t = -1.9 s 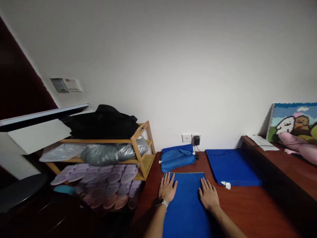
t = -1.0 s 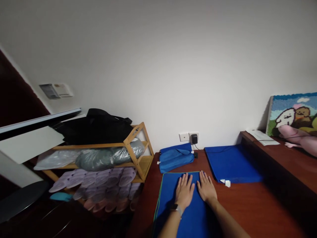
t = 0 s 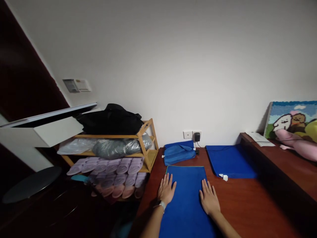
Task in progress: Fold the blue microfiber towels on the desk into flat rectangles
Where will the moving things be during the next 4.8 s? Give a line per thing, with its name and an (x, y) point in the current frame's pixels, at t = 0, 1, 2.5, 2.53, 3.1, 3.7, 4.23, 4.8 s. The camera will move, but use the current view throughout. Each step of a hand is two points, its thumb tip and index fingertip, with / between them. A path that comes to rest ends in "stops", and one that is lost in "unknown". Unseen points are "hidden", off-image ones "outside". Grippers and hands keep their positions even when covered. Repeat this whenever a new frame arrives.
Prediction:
left hand: (175, 182)/(171, 174) (173, 195)/(167, 184) (167, 216)/(162, 202) (168, 216)/(162, 202) (197, 226)/(191, 207) (167, 230)/(162, 213) (166, 232)/(162, 214) (165, 231)/(161, 213)
right hand: (200, 191)/(202, 181) (201, 196)/(204, 186) (207, 230)/(208, 213) (207, 230)/(208, 212) (206, 227)/(207, 211) (208, 235)/(209, 216) outside/(208, 220) (207, 237)/(207, 219)

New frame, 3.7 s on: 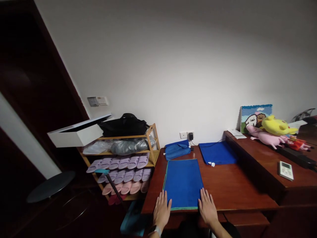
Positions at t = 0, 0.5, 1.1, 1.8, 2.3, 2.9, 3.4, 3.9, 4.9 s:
left hand: (170, 200)/(166, 191) (169, 201)/(165, 192) (168, 201)/(165, 192) (186, 193)/(184, 183) (178, 196)/(173, 186) (171, 200)/(166, 190) (194, 185)/(190, 176) (170, 186)/(165, 179) (189, 175)/(185, 169)
right hand: (198, 200)/(200, 190) (198, 202)/(199, 192) (198, 201)/(199, 192) (200, 201)/(200, 191) (200, 202)/(200, 192) (199, 187)/(200, 180) (198, 189)/(199, 181) (198, 190)/(200, 182) (194, 178)/(195, 171)

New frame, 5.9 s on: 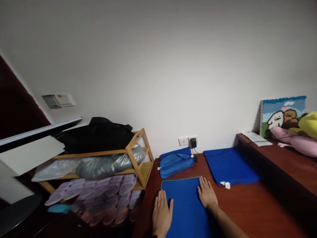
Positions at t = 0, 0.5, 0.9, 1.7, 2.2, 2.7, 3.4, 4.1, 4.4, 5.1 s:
blue towel with green trim: (184, 210) (187, 213) (187, 219) (171, 227) (173, 220) (173, 224) (167, 233) (170, 226) outside hidden
stack of folded dark blue towels: (231, 166) (231, 166) (231, 166) (231, 166) (232, 165) (241, 184) (257, 217) (263, 224) stops
left hand: (172, 200)/(166, 190) (183, 189)/(177, 180) (175, 202)/(173, 190) (163, 230)/(160, 212) (161, 230)/(159, 211) (159, 229)/(158, 212) outside unknown
right hand: (198, 187)/(200, 178) (199, 187)/(201, 178) (200, 186)/(201, 177) outside/(181, 219) (220, 184)/(220, 173) (221, 212)/(222, 195) (217, 212)/(213, 207) (191, 181)/(191, 180) (202, 180)/(201, 182) unknown

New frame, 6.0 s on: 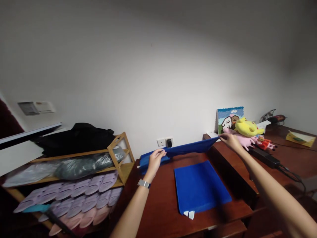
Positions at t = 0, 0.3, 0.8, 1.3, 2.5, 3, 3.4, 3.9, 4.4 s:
blue towel with green trim: (191, 148) (199, 176) (202, 184) (199, 184) (197, 162) (194, 163) stops
light blue microfiber towel: (146, 165) (146, 165) (146, 165) (146, 165) (146, 165) (146, 165) (148, 165) (145, 173) (146, 199)
left hand: (165, 149)/(165, 150) (176, 190)/(178, 190) (179, 212)/(182, 210) (184, 208)/(187, 200) (135, 207)/(135, 198) (135, 208)/(136, 198) (134, 210)/(136, 199) (134, 209)/(135, 198) (132, 207)/(135, 201)
right hand: (220, 137)/(218, 137) (231, 179)/(226, 178) (236, 196)/(233, 194) (217, 193)/(215, 188) (199, 175)/(199, 168) (183, 171)/(181, 168) (163, 163)/(161, 157) (161, 175)/(160, 175) (158, 207)/(158, 210)

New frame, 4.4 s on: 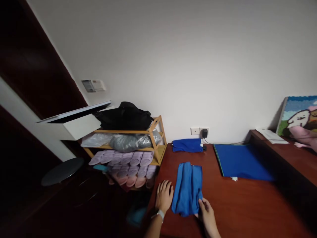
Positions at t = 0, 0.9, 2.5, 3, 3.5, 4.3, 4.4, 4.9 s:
light blue microfiber towel: (188, 189) (202, 223) outside hidden outside (220, 213) (220, 212) (221, 211)
left hand: (170, 188)/(172, 183) outside outside/(85, 220) outside (136, 212)/(137, 202) (174, 186)/(174, 177) (174, 183)/(173, 175) (180, 181)/(179, 173)
right hand: (200, 200)/(196, 201) outside outside outside outside (256, 201)/(253, 190) (255, 198)/(253, 188) (218, 189)/(216, 179)

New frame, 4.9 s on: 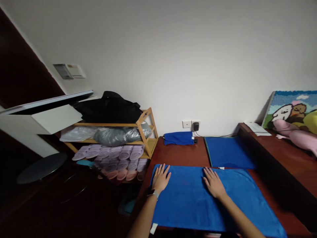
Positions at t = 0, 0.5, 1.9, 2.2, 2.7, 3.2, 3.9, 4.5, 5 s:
light blue microfiber towel: (207, 198) (204, 197) (204, 197) (204, 196) (202, 195) (205, 196) (199, 191) stops
left hand: (170, 173)/(169, 165) (166, 172)/(165, 164) (156, 186)/(155, 176) (192, 207)/(192, 193) (148, 212)/(145, 198) (147, 207)/(145, 194) (160, 173)/(158, 165) (179, 178)/(179, 172) (269, 219)/(274, 220)
right hand: (205, 178)/(204, 169) (240, 180)/(240, 173) (239, 192)/(237, 181) (194, 209)/(195, 193) (255, 214)/(251, 201) (246, 203)/(245, 189) (237, 178)/(236, 170) (247, 173)/(243, 168) (246, 173)/(241, 169)

